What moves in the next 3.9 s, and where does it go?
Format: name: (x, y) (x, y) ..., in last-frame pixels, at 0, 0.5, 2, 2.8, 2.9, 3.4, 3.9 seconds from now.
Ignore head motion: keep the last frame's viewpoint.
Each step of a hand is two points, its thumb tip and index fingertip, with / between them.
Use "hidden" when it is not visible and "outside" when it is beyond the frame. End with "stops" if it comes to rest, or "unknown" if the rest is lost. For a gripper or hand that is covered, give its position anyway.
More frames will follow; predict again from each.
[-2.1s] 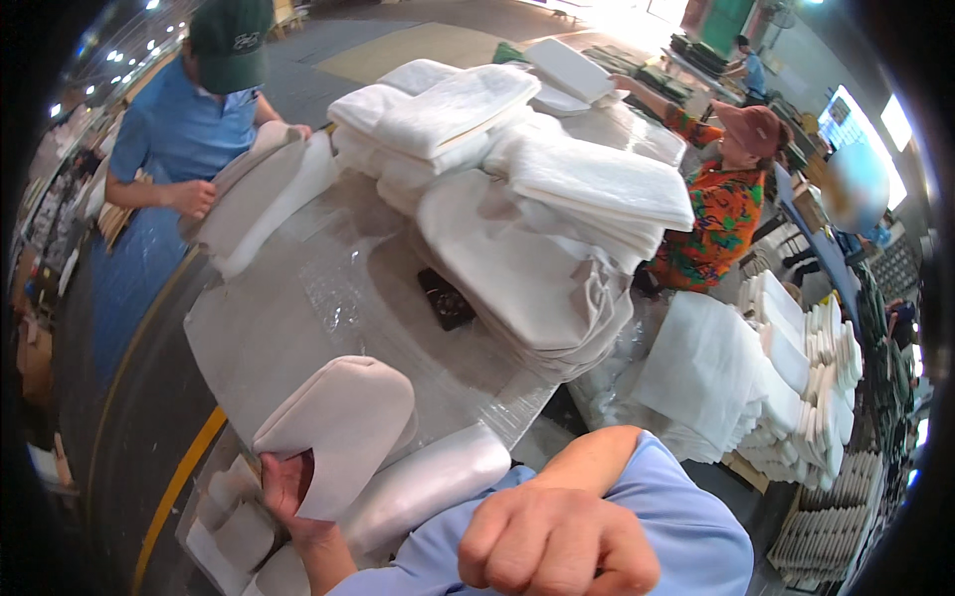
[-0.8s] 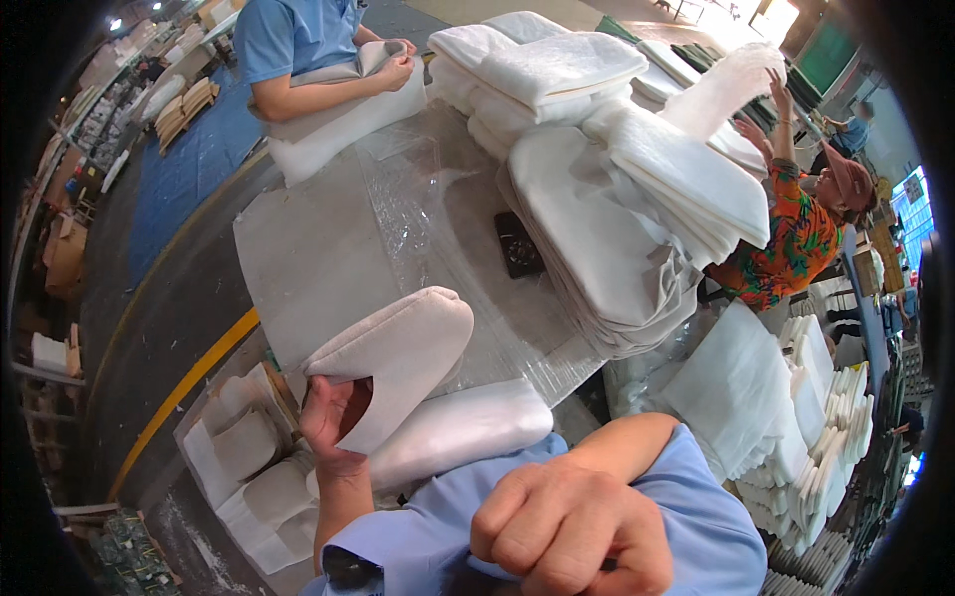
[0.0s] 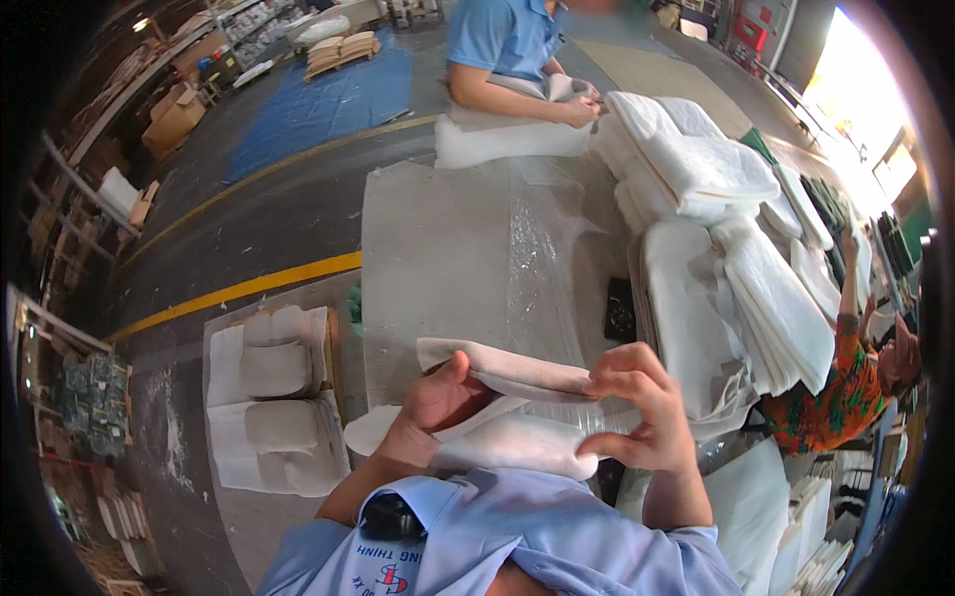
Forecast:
beige fabric cushion cover: (504, 378) (520, 368) (442, 286) (508, 385) (527, 379) (546, 368) (554, 356)
left hand: (443, 356)/(494, 348) (470, 340)/(522, 341) (399, 229)/(426, 194) (501, 379)/(533, 362) (492, 379)/(525, 362) (449, 373)/(515, 347) (430, 458)/(470, 344)
right hand: (575, 438)/(591, 401) (598, 386)/(611, 380) (604, 375)/(601, 363) (597, 332)/(585, 330) (605, 329)/(594, 329) (641, 306)/(628, 295) (649, 350)/(650, 342)

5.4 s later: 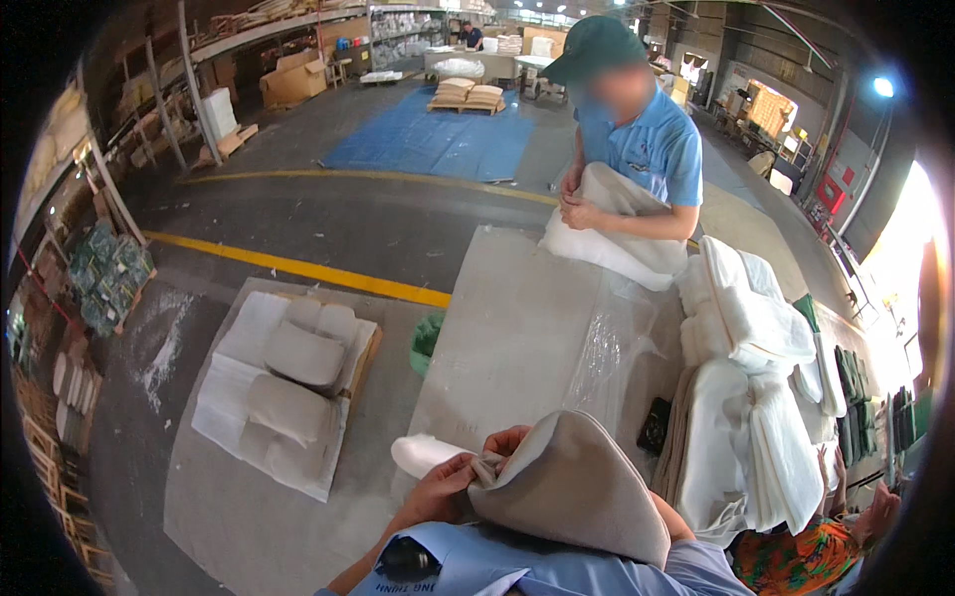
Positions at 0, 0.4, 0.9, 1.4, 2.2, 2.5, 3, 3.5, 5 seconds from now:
beige fabric cushion cover: (570, 489) (571, 484) (562, 470) (523, 464) (462, 454) (470, 451) (487, 457) (498, 456) (474, 495)
left hand: (468, 468)/(486, 462) (488, 449)/(514, 446) (456, 445)/(469, 450) (415, 447)/(425, 448) (407, 438)/(407, 427) (430, 462)/(429, 435) (421, 465)/(423, 442) (419, 455)/(428, 439) (366, 446)/(369, 432)
right hand: (491, 457)/(481, 456) (484, 456)/(476, 453) (485, 448)/(480, 443) (438, 445)/(434, 437) (410, 405)/(403, 408) (491, 429)/(483, 416) (599, 517)/(597, 495) (595, 482)/(602, 473) (575, 532)/(582, 511)

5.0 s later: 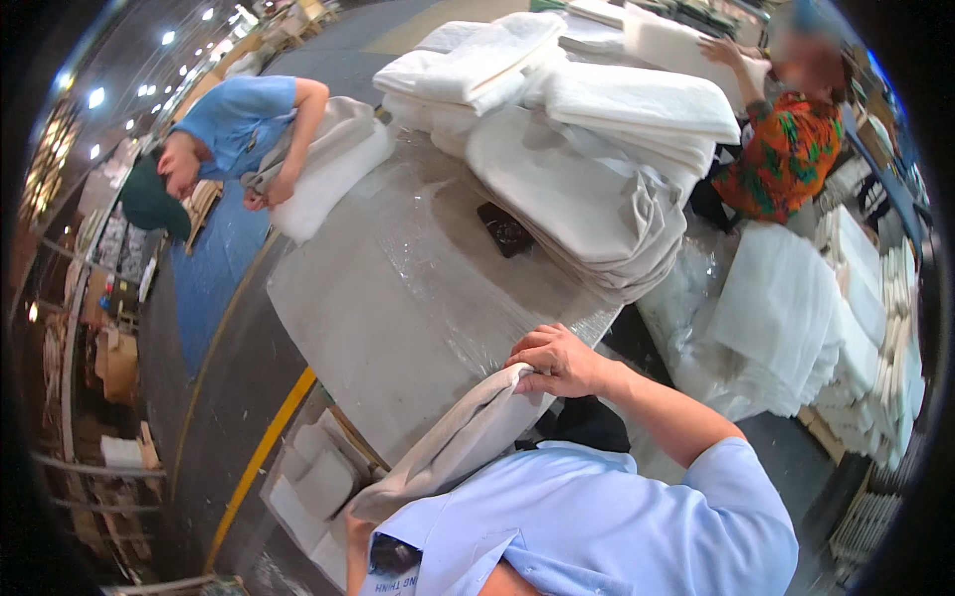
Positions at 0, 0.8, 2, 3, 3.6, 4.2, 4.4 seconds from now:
beige fabric cushion cover: (448, 444) (474, 425) (478, 439) (461, 449) (469, 452) (450, 438) (450, 431)
left hand: (379, 495)/(371, 485) (492, 408)/(483, 393) (528, 367)/(526, 373) (522, 427)/(499, 427) (496, 441)/(501, 441) (482, 426)/(474, 420) (466, 420)/(468, 416)
right hand: (516, 394)/(507, 370) (542, 393)/(532, 398) (527, 432)/(522, 438) (520, 420)/(518, 415) (518, 444)/(506, 441) (519, 430)/(509, 422) (519, 425)/(511, 415)

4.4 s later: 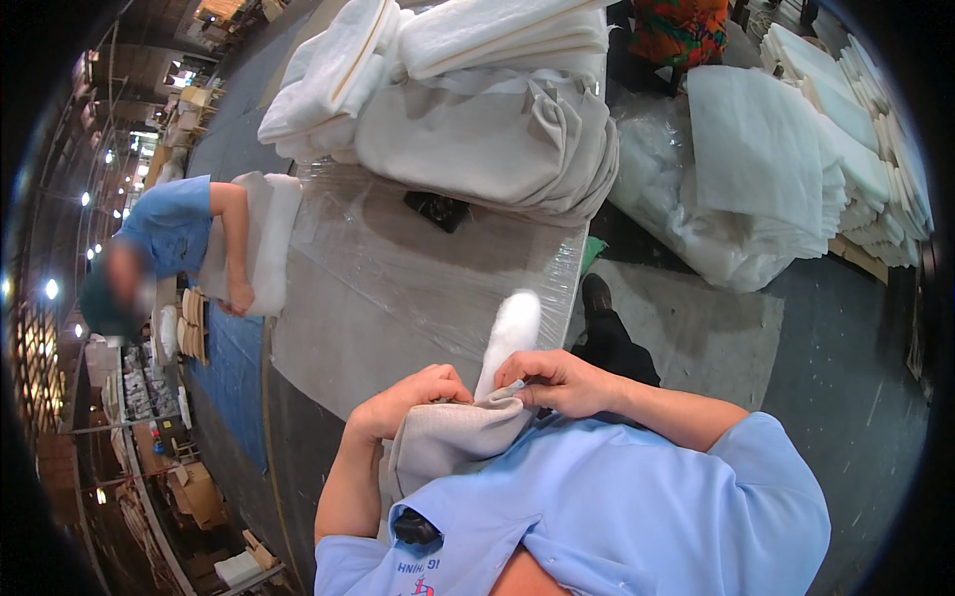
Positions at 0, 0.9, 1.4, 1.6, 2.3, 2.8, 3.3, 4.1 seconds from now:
beige fabric cushion cover: (452, 437) (456, 422) (456, 429) (460, 429) (464, 435) (465, 436) (466, 434) (490, 383)
white padded cushion insert: (510, 334) (510, 334) (510, 334) (510, 334) (510, 334) (510, 334) (510, 334) (517, 303)
left hand: (463, 419)/(466, 412) (468, 365)/(474, 368) (498, 382)/(490, 380) (504, 398)/(497, 391) (513, 392)/(505, 390) (521, 375)/(511, 368) (525, 380)/(505, 375) (527, 334)/(526, 323)
right hand: (518, 402)/(505, 397) (524, 392)/(512, 382) (520, 388)/(511, 379) (517, 386)/(513, 374) (524, 398)/(531, 392) (528, 385)/(526, 383) (529, 382)/(523, 384) (530, 342)/(525, 338)

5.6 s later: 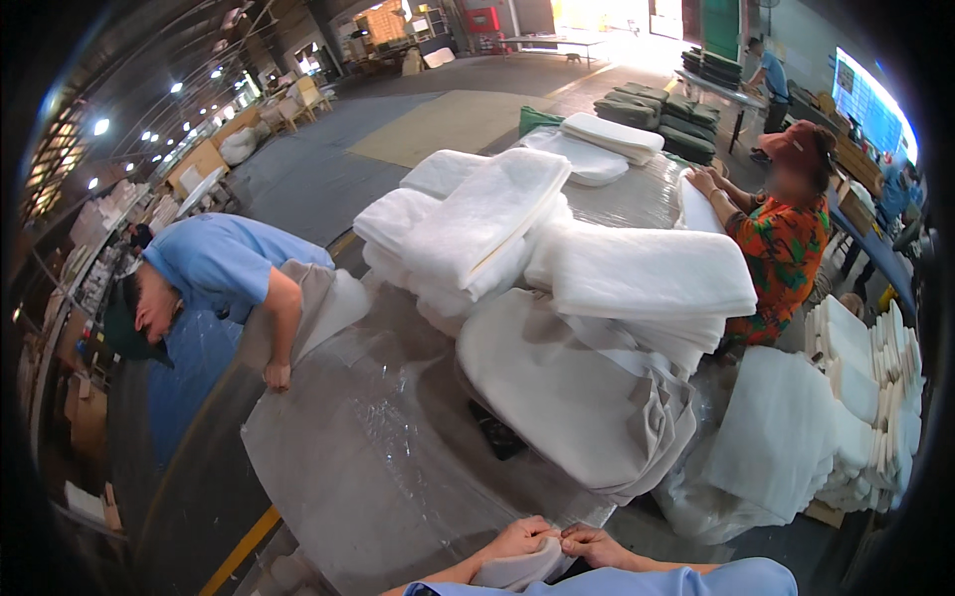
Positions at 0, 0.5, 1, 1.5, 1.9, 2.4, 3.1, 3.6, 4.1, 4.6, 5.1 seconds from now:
beige fabric cushion cover: (519, 566) (525, 570) (521, 574) (526, 572) (534, 574) (536, 569) (527, 569) (519, 568) (496, 576) (485, 591) (412, 530)
left hand: (558, 536)/(559, 536) (571, 542)/(574, 538) (573, 542)/(556, 543) (583, 543)/(570, 539) (586, 531)/(574, 531) (577, 523)/(563, 526) (509, 544)/(503, 545) (470, 572)/(463, 574) outside outside (368, 533)/(377, 507)
right hand: (559, 545)/(554, 547) (567, 544)/(568, 555) (575, 543)/(570, 554) (580, 519)/(556, 525) (578, 516)/(568, 534) (576, 509)/(570, 519) (575, 507)/(569, 518) (575, 506)/(568, 512) (517, 550)/(512, 516) outside (448, 592)/(458, 548)

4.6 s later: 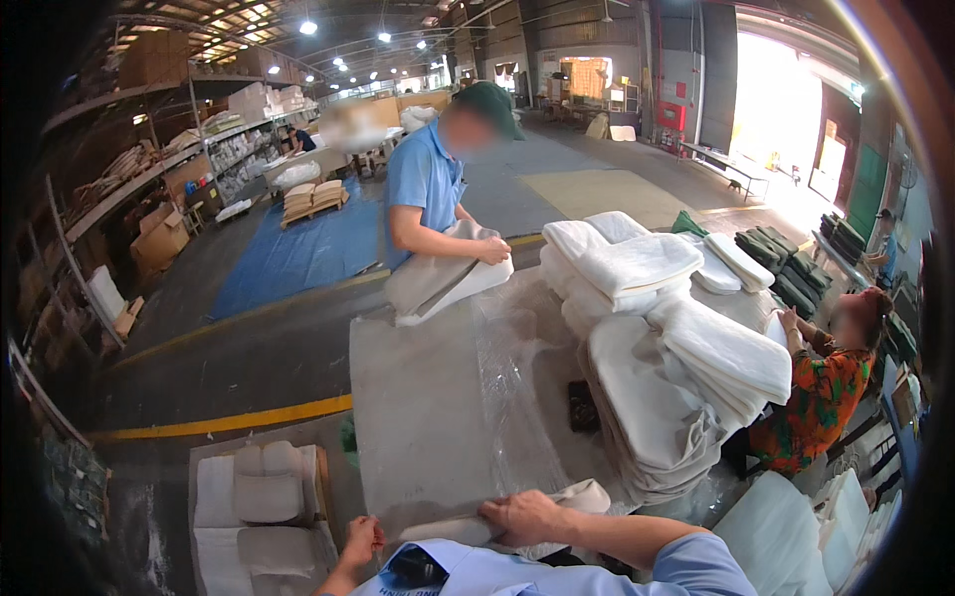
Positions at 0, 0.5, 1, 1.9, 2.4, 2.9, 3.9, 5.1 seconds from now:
beige fabric cushion cover: (500, 526) (515, 415) (508, 502) (519, 534) (542, 546) (545, 546) (541, 549) (531, 551)
left hand: (377, 509)/(378, 515) (468, 411)/(475, 405) (517, 496)/(513, 507) (536, 498)/(529, 506) (551, 505)/(543, 510) (549, 518)/(549, 512) (553, 517)/(550, 513) (557, 521)/(553, 523)
right hand: (496, 540)/(484, 513) (529, 461)/(549, 434) (498, 539)/(486, 538) (557, 547)/(553, 547) (589, 494)/(585, 498) (584, 523)/(584, 527) (566, 505)/(566, 506) (585, 537)/(578, 530)

